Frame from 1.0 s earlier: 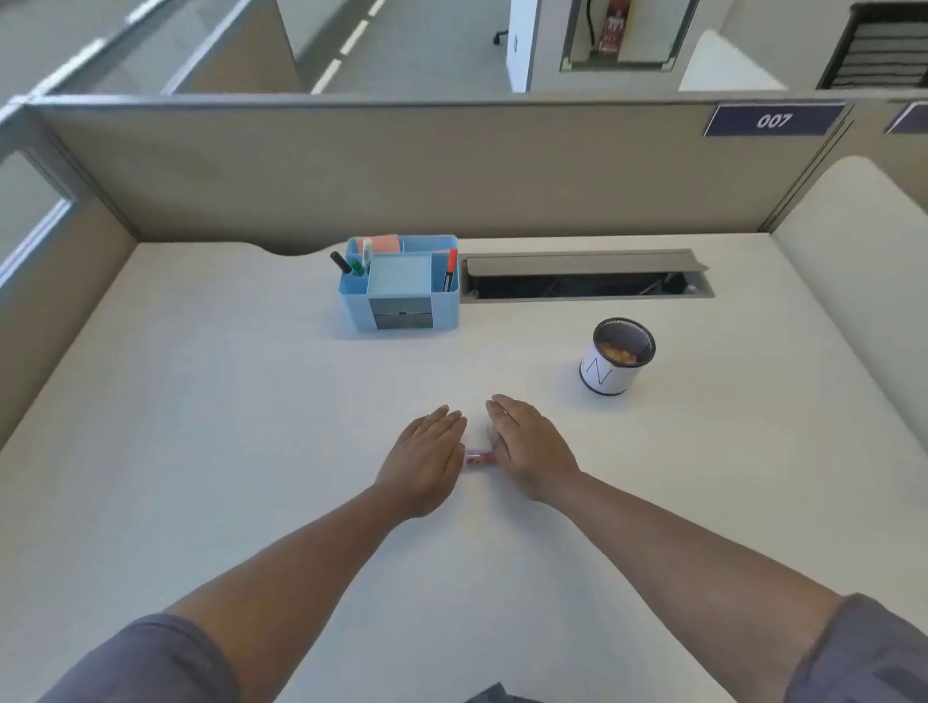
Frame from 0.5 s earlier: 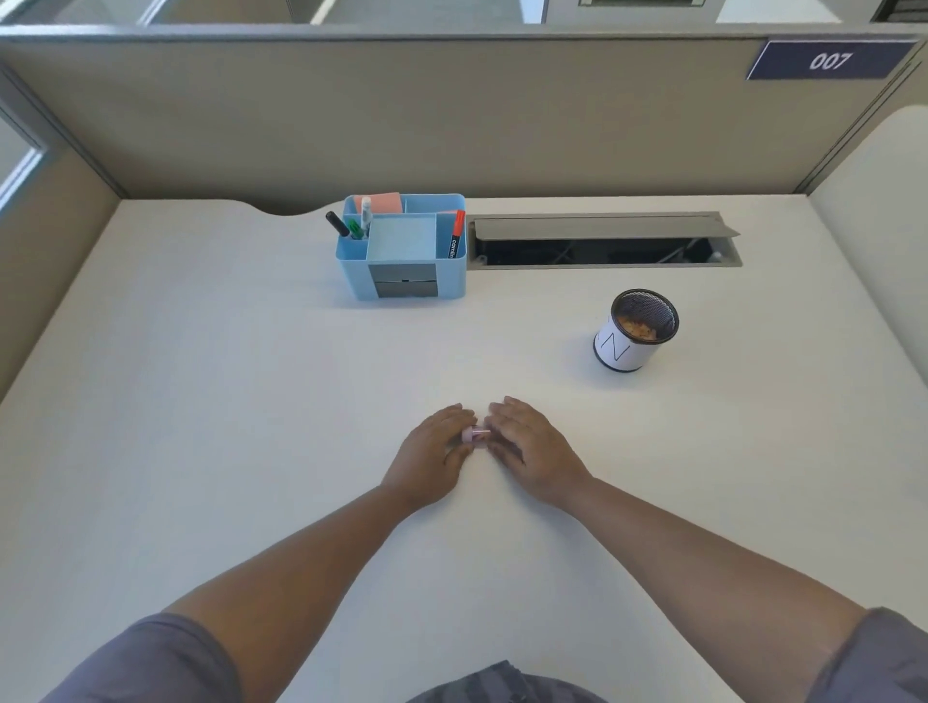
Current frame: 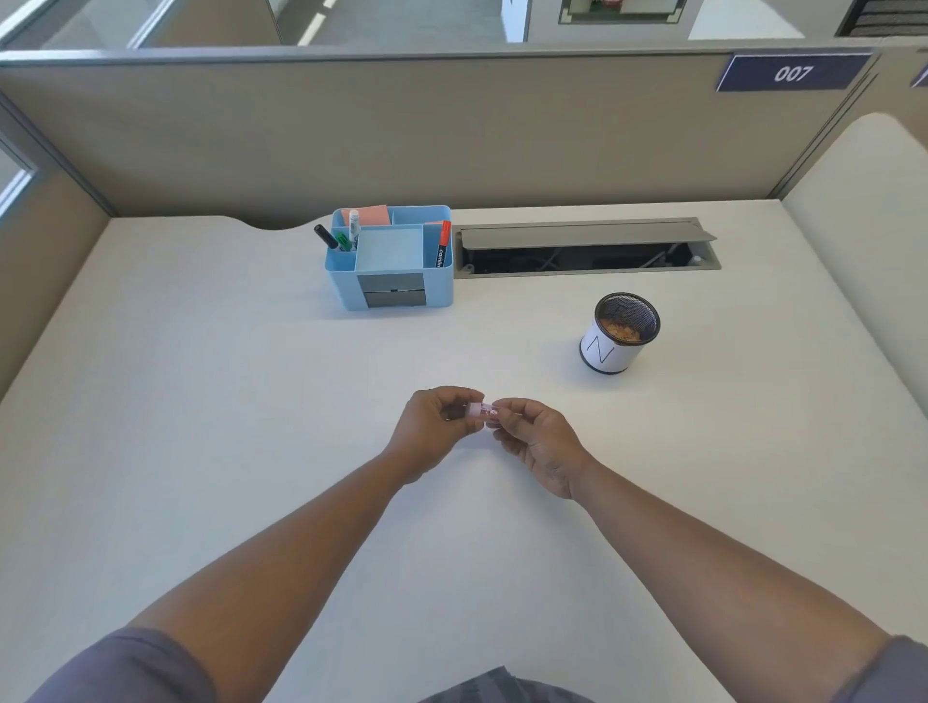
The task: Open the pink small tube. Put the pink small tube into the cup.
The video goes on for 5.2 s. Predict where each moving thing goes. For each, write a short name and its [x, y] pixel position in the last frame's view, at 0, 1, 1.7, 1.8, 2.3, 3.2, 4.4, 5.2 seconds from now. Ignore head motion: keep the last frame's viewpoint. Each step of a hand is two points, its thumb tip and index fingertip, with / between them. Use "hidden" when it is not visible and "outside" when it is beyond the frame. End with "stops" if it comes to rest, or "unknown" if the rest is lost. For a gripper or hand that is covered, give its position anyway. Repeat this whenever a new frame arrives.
small translucent pink tube: [490, 413] [498, 415] [520, 405] [518, 405] [516, 405] [589, 354] [656, 320] [584, 340]
small pink tube cap: [474, 410] [475, 402] [502, 390] [502, 389] [499, 390] [495, 395] [536, 359] [507, 378]
left hand: [480, 424]/[480, 403] [480, 408]/[477, 397] [509, 397]/[504, 384] [511, 393]/[506, 380] [515, 396]/[508, 375] [499, 401]/[497, 393] [540, 360]/[538, 355] [512, 378]/[510, 374]
right hand: [498, 416]/[494, 410] [502, 424]/[497, 418] [522, 418]/[519, 408] [520, 417]/[517, 407] [517, 418]/[514, 409] [591, 365]/[590, 356] [651, 324]/[655, 306] [600, 346]/[604, 327]

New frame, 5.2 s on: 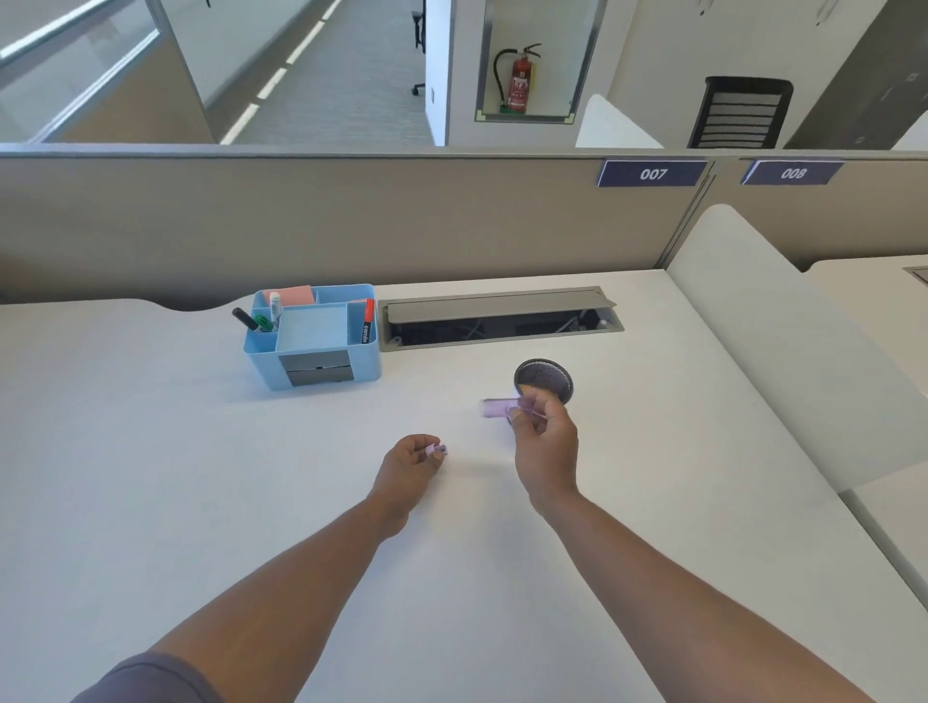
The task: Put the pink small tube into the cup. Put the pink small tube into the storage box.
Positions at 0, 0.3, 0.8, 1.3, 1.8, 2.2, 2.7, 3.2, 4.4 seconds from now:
small translucent pink tube: [502, 407] [443, 461] [413, 491] [411, 496] [413, 497] [413, 498] [405, 493] [353, 362] [311, 334]
small pink tube cap: [435, 449] [399, 475] [385, 492] [390, 498] [390, 497] [391, 499] [383, 488] [329, 359] [290, 336]
left hand: [440, 449]/[438, 445] [405, 476]/[398, 473] [394, 495]/[386, 492] [389, 498]/[389, 491] [388, 501]/[387, 489] [387, 501]/[387, 489] [379, 481]/[382, 472] [344, 465]/[340, 431] [341, 434]/[340, 403]
right hand: [518, 412]/[520, 393] [456, 466]/[460, 449] [428, 496]/[430, 479] [429, 502]/[428, 487] [432, 498]/[432, 496] [429, 499]/[432, 497] [417, 497]/[426, 491] [367, 370]/[371, 367] [328, 338]/[328, 331]

